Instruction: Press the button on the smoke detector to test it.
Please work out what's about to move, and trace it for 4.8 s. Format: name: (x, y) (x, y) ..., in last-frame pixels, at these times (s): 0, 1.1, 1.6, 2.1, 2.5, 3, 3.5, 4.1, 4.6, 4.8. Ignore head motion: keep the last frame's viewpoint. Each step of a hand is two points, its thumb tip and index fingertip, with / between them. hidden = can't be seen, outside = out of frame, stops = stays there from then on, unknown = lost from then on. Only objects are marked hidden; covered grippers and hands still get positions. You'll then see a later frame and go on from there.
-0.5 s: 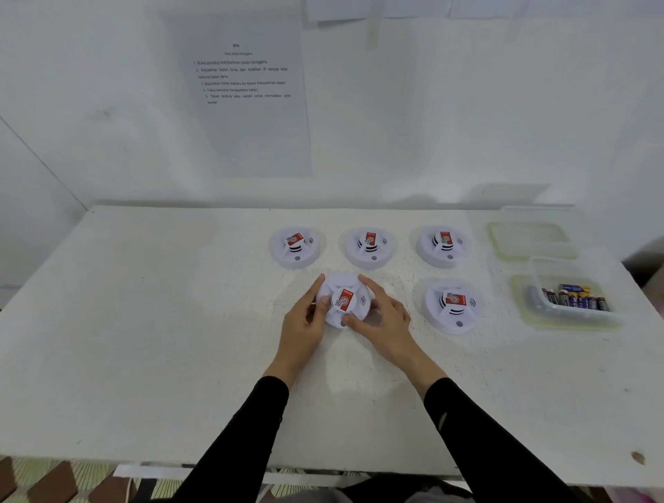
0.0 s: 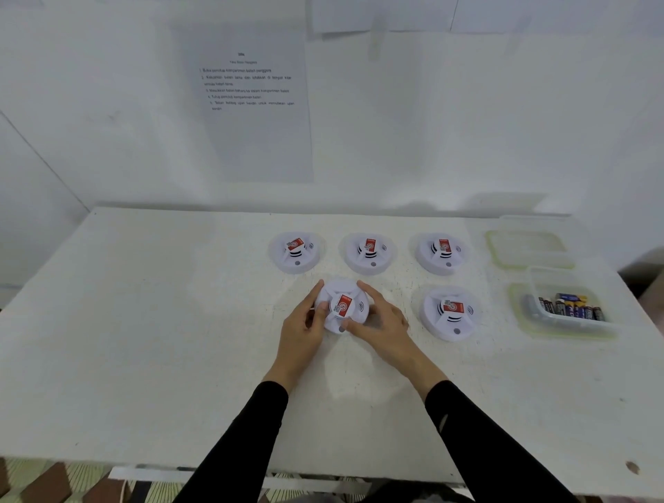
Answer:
white smoke detector with red label: (450, 312) (450, 312) (450, 312) (450, 312) (450, 312) (450, 312) (450, 312) (450, 312) (436, 302) (437, 302)
left hand: (325, 302)/(322, 283) (322, 305)/(319, 287) (323, 304)/(320, 287) (321, 305)/(318, 287) (321, 304)/(318, 286) (315, 306)/(311, 288) (310, 306)/(308, 295) (410, 308)/(404, 293) (414, 303)/(405, 286) (415, 305)/(404, 285)
right hand: (340, 319)/(359, 282) (361, 306)/(363, 292) (361, 306)/(361, 293) (362, 306)/(360, 293) (361, 304)/(360, 290) (359, 305)/(357, 288) (352, 307)/(354, 294) (469, 319)/(477, 301) (441, 322)/(457, 291) (441, 322)/(456, 291)

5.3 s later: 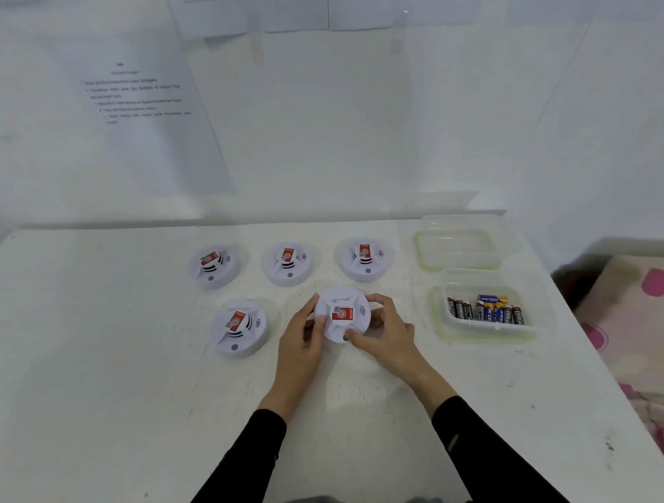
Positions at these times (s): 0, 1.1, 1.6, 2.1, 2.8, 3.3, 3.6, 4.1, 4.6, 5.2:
white smoke detector with red label: (342, 313) (343, 317) (343, 317) (343, 318) (342, 317) (342, 317) (342, 317) (342, 318) (333, 320) (331, 322)
left hand: (321, 317)/(316, 295) (320, 317)/(316, 295) (321, 318)/(316, 296) (321, 318)/(316, 295) (320, 318)/(317, 296) (320, 318)/(316, 296) (321, 318)/(317, 295) (320, 317)/(316, 296) (311, 316)/(308, 301) (307, 319)/(306, 302)
right hand: (344, 333)/(360, 300) (363, 315)/(362, 301) (362, 317)/(362, 302) (362, 318)/(362, 302) (363, 318)/(363, 303) (363, 318)/(363, 302) (363, 318)/(363, 303) (363, 319)/(363, 303) (355, 315)/(355, 303) (353, 315)/(353, 304)

